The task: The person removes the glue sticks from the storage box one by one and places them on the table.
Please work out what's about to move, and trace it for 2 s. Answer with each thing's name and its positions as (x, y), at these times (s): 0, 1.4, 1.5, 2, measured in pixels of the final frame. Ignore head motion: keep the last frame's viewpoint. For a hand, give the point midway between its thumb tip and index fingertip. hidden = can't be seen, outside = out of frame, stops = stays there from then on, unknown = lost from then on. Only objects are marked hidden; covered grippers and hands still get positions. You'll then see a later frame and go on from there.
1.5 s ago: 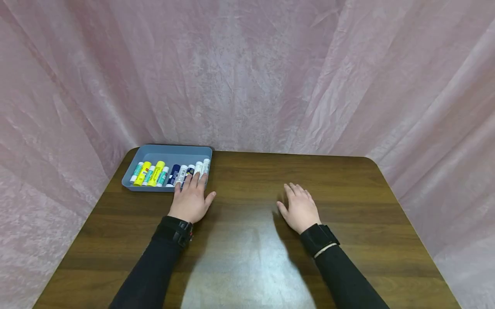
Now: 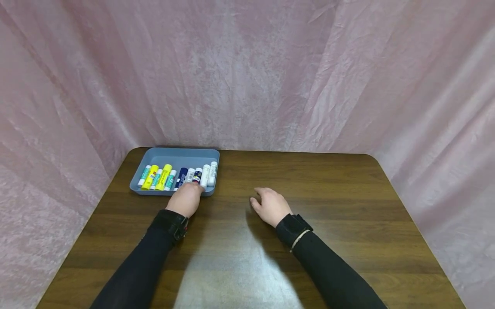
blue-gray plastic storage tray: (176, 172) (208, 183) stops
left hand: (199, 192) (226, 194) (215, 185) (167, 178)

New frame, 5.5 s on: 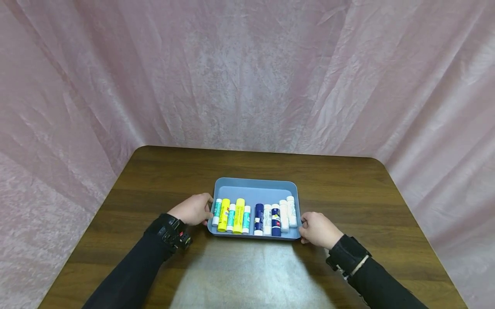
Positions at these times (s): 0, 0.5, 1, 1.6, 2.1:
left hand: (211, 209) (211, 210) (212, 213) (212, 212) (215, 192)

